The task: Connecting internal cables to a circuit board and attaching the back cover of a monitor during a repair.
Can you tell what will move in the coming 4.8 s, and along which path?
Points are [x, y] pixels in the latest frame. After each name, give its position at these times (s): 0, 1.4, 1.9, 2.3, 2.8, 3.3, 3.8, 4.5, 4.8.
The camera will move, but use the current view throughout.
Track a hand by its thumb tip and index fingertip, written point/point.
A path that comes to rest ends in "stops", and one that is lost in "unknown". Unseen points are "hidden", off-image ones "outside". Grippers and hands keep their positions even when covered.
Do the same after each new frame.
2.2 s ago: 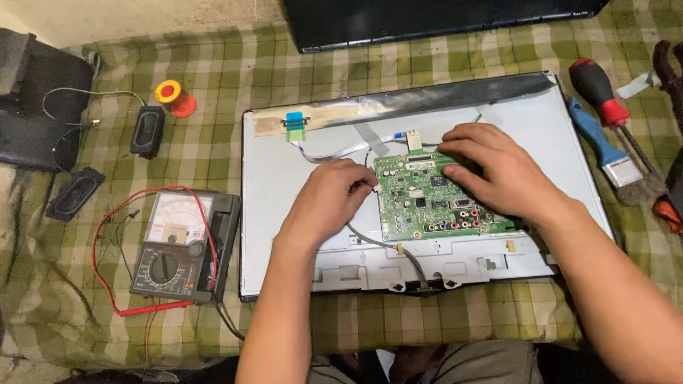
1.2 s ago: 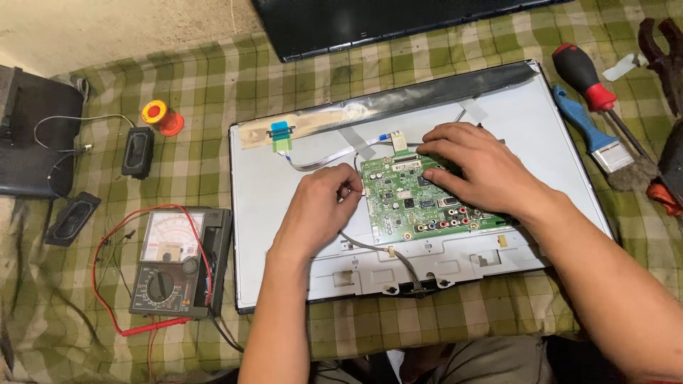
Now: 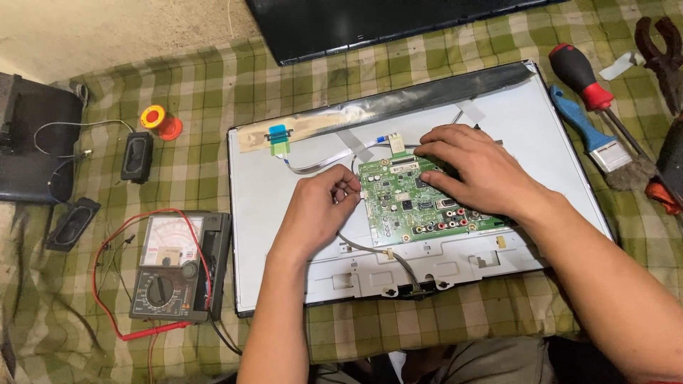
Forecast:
grey wire harness with connector: [349, 242] [349, 242] [349, 242] [349, 242] [334, 233] [329, 241] [334, 243] stops
left hand: [352, 200]/[357, 193] [353, 200]/[360, 193] [354, 200]/[356, 196] [355, 198]/[356, 188] [321, 194]/[320, 193] [342, 219]/[348, 215] [349, 212]/[352, 225] stops

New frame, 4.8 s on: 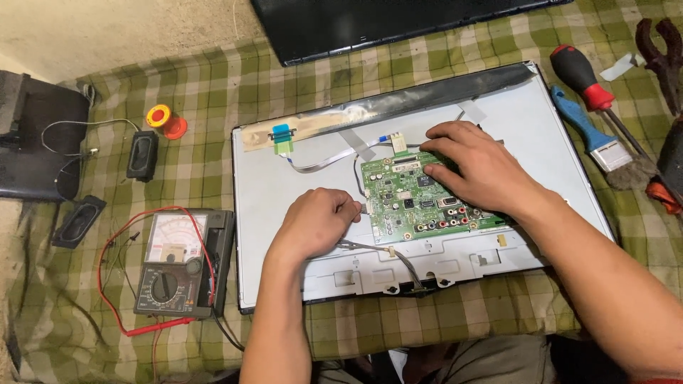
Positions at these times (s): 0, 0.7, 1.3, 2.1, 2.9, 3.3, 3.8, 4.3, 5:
grey wire harness with connector: [341, 242] [344, 244] [345, 245] [356, 247] stops
left hand: [351, 207]/[355, 225] [361, 207]/[359, 220] [360, 212]/[364, 222] [409, 155]/[388, 163] [400, 149]/[394, 153] [388, 150]/[391, 155] [390, 151]/[391, 158] stops
right hand: [429, 168]/[426, 150] [423, 183]/[420, 155] [423, 182]/[420, 156] [429, 180]/[428, 156] [440, 170]/[415, 168] [433, 173]/[415, 167] stops

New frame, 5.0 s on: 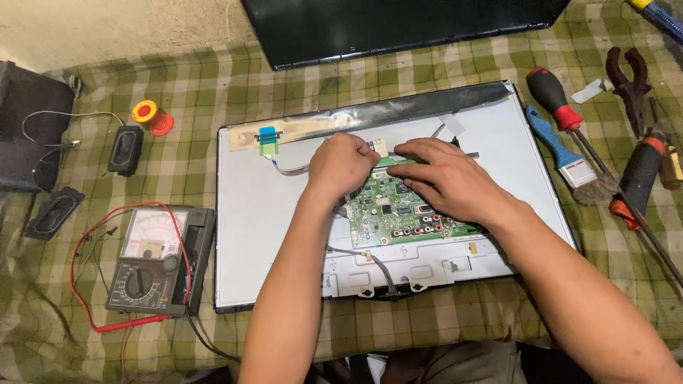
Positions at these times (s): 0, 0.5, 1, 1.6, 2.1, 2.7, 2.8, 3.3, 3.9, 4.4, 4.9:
grey wire harness with connector: [332, 249] [332, 249] [332, 249] [332, 249] [332, 249] [332, 249] [332, 249] [332, 249] [315, 242] [308, 233] [316, 223]
left hand: [370, 155]/[373, 167] [370, 156]/[373, 167] [370, 157]/[372, 166] [370, 154]/[373, 164] [371, 151]/[372, 162] [372, 153]/[374, 163] [373, 154]/[373, 164] [368, 151]/[372, 156] [320, 231]/[320, 220] [310, 228]/[315, 218] [305, 226]/[307, 211]
right hand: [408, 182]/[393, 174] [410, 173]/[396, 161] [407, 175]/[397, 160] [407, 175]/[396, 161] [407, 175]/[395, 160] [407, 178]/[392, 165] [406, 178]/[392, 166] [405, 177]/[392, 171] [459, 134]/[455, 134] [471, 135]/[459, 136] [449, 137]/[445, 120]

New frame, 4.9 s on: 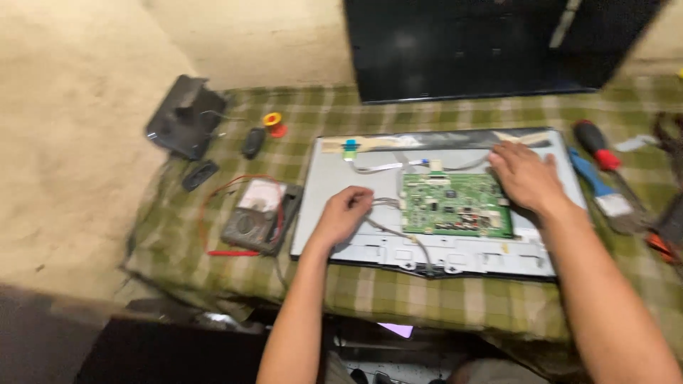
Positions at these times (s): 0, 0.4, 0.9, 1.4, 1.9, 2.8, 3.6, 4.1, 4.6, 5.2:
small black speaker with wire: [200, 175] [200, 175] [200, 175] [200, 175] [191, 156] [450, 183] [409, 162] [396, 139] [391, 146] [397, 148]
blue-handled paintbrush: [605, 194] [605, 194] [605, 194] [605, 194] [605, 194] [605, 194] [595, 187] [497, 138] [436, 141] [463, 138]
left hand: [369, 202]/[372, 194] [292, 212]/[250, 183] [201, 204]/[201, 202] [180, 204]/[186, 200] [201, 163]/[189, 157] [444, 228]/[438, 185] [402, 161]/[403, 163] [381, 143]/[392, 129] [388, 167]/[367, 116] [396, 168]/[378, 118]
right hand: [492, 158]/[492, 148] [498, 152]/[498, 140] [502, 153]/[498, 147] [498, 155]/[497, 146] [495, 157]/[496, 148] [447, 199]/[446, 177] [599, 200]/[614, 196] [447, 137]/[468, 108] [421, 131]/[420, 118] [452, 137]/[452, 120]

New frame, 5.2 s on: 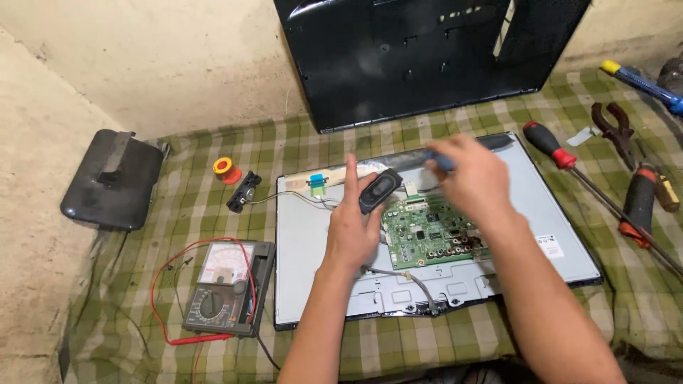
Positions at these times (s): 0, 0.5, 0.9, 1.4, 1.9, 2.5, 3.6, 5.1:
small black speaker with wire: [379, 190] [354, 181] [357, 180] [388, 210] [422, 169] [365, 230] [380, 237] [380, 237]
small black speaker with wire: [243, 191] [243, 191] [243, 191] [243, 191] [237, 187] [75, 331] [464, 231] outside
blue-handled paintbrush: [438, 161] [394, 199] [541, 128] [580, 143] [580, 143] [580, 143] [612, 107] [630, 189]
left hand: [380, 208]/[350, 158] [333, 184]/[347, 178] [346, 187]/[345, 170] [382, 208]/[363, 170] [244, 197]/[227, 198] [35, 347]/[92, 295] [443, 233]/[448, 211] outside/[167, 349]
right hand: [430, 164]/[426, 147] [368, 201]/[360, 192] [517, 140]/[547, 127] [391, 221]/[379, 200] [415, 186]/[423, 166] [375, 239]/[372, 226] [585, 128]/[590, 110] [507, 165]/[505, 140]

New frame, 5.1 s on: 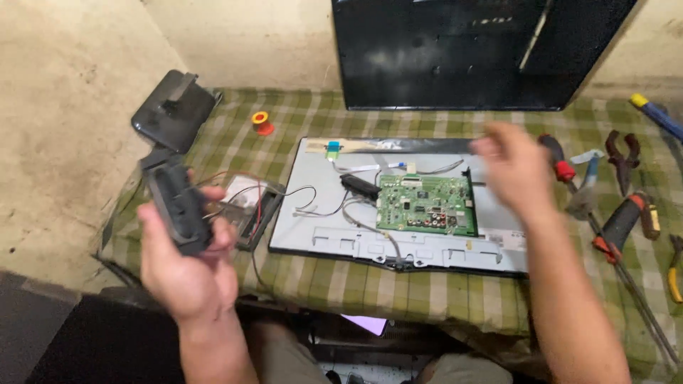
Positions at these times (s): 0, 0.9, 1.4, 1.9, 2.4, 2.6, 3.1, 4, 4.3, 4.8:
small black speaker with wire: [361, 187] [364, 199] [399, 195] [470, 218] [457, 247] [459, 252] stops
small black speaker with wire: [177, 205] outside [47, 332] [307, 219] [292, 210] [293, 211] [297, 212] [285, 214] [303, 233] [319, 238]
left hand: [144, 211]/[187, 176] outside [34, 344]/[46, 305] [318, 231]/[311, 208] [306, 220]/[286, 199] [305, 221]/[287, 200] [308, 223]/[291, 202] [302, 232]/[281, 208] [326, 236]/[319, 231] [298, 240]/[299, 228]
right hand: [480, 145]/[487, 127] [375, 210]/[364, 183] [391, 205]/[401, 179] [467, 226]/[464, 203] [467, 255]/[451, 234] [471, 262]/[456, 244] [467, 260]/[455, 246] [426, 265]/[429, 240] [327, 277]/[332, 247] [345, 245]/[344, 230]

